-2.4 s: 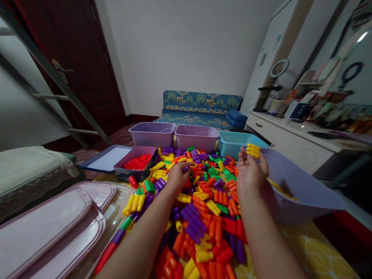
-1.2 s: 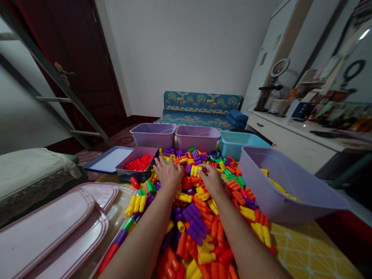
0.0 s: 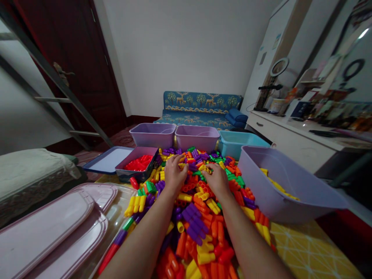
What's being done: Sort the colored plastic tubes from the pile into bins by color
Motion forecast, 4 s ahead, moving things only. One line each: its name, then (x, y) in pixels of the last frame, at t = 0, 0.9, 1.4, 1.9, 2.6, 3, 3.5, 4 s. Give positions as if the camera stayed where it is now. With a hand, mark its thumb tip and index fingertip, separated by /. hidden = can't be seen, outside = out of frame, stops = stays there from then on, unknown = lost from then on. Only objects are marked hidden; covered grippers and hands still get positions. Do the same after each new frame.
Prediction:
yellow tube block: (205, 168) (217, 152) (263, 159) hidden hidden hidden hidden hidden
left hand: (186, 164)/(186, 158) (192, 175)/(194, 172) (192, 175)/(194, 172) (192, 175)/(194, 172) (191, 168)/(189, 175) (185, 159)/(191, 165) (181, 157)/(189, 164) unknown
right hand: (204, 171)/(204, 166) (216, 158)/(219, 150) (242, 156)/(267, 155) (204, 170)/(203, 166) (196, 192)/(196, 172) unknown

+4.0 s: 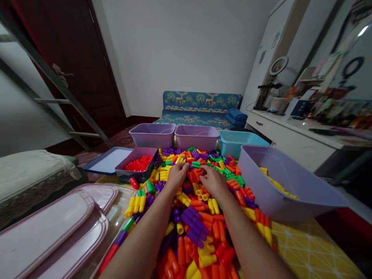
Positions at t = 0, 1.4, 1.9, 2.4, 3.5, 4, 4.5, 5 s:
right hand: (202, 175)/(201, 167) (201, 171)/(200, 166) (196, 171)/(196, 164) (203, 174)/(204, 169) (200, 192)/(200, 180) (198, 184)/(201, 178) outside/(224, 231) (203, 191)/(198, 168)

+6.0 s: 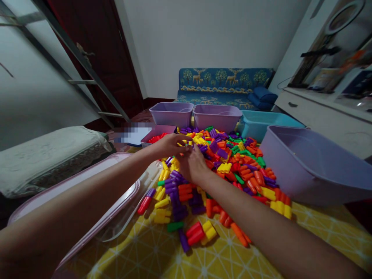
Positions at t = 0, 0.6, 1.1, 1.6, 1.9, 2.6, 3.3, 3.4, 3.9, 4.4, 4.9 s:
pile of colored plastic tubes: (214, 177) (218, 172) (218, 172) (225, 168) (218, 166) (215, 171) stops
left hand: (187, 149)/(191, 145) (190, 160)/(193, 156) (196, 150)/(200, 148) (202, 143)/(205, 139) (205, 147)/(210, 145) (201, 153)/(210, 152) (204, 151)/(207, 145) (205, 152)/(207, 147) (204, 151)/(208, 145) (201, 150)/(199, 140) (197, 151)/(198, 142)
right hand: (180, 162)/(177, 156) (189, 216)/(185, 206) (160, 260)/(155, 246) (196, 163)/(193, 161) (209, 148)/(207, 146) (221, 146)/(218, 144) (216, 153)/(210, 147) (217, 153)/(211, 147) (215, 150)/(214, 142) (215, 152)/(213, 148) (227, 158)/(223, 143)

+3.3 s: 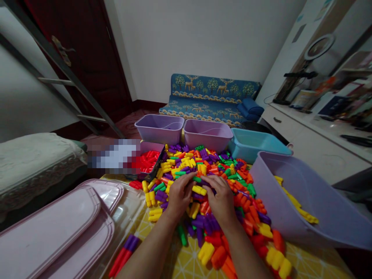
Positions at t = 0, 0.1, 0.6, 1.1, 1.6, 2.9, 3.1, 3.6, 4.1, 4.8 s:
orange tube block: hidden hidden hidden hidden hidden hidden hidden (203, 180) (196, 183) (208, 177)
left hand: (193, 183)/(197, 174) (194, 183)/(197, 177) (194, 181)/(197, 175) (190, 178)/(188, 167) (186, 178)/(187, 168) (187, 176)/(188, 171) (187, 176)/(189, 171) (187, 176)/(192, 172) (197, 182)/(195, 178) (190, 179)/(194, 178)
right hand: (206, 184)/(200, 177) (207, 184)/(201, 178) (205, 182)/(204, 172) (205, 183)/(203, 177) (217, 187)/(214, 169) (210, 193)/(207, 189) (202, 209)/(199, 190) (203, 184)/(202, 183) (201, 184)/(199, 184) (211, 178)/(208, 176)

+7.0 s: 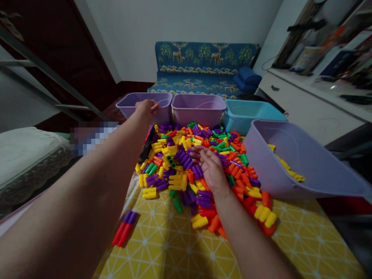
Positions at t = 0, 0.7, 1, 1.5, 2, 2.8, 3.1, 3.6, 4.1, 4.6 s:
green tube block: (171, 161) (171, 161) (187, 151) (188, 147) (200, 140) hidden hidden hidden hidden hidden
purple tube block: hidden hidden hidden hidden hidden (206, 152) (206, 152) (205, 146) (198, 142) (199, 143)
left hand: (154, 101)/(153, 100) (170, 166)/(172, 150) (181, 147)/(183, 146) (187, 152)/(189, 141) (197, 142)/(199, 137) (196, 144)/(199, 135) (195, 145)/(200, 138) (198, 144)/(200, 137) (199, 147)/(199, 136) (197, 147)/(200, 140)
right hand: (201, 151)/(198, 148) (199, 152)/(196, 150) (198, 152)/(198, 147) (194, 155)/(195, 146) (197, 154)/(200, 142) (230, 111)/(246, 106) (211, 142)/(212, 139) (203, 153)/(203, 141) (200, 150)/(198, 135) (201, 150)/(196, 137)

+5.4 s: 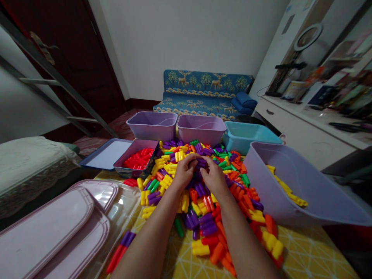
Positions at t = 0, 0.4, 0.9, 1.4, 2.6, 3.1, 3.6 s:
purple tube block: (201, 163) (200, 158) (201, 156) (200, 157) (173, 128) (165, 121) hidden
left hand: (196, 162)/(202, 158) (197, 160)/(198, 156) (199, 160)/(196, 159) (200, 160)/(198, 155) (175, 130)/(174, 133) (164, 123)/(165, 123) unknown
right hand: (202, 169)/(199, 156) (205, 162)/(205, 154) (203, 161)/(203, 157) (203, 161)/(204, 157) (194, 171)/(194, 159) (192, 174)/(192, 161) (193, 174)/(192, 162)

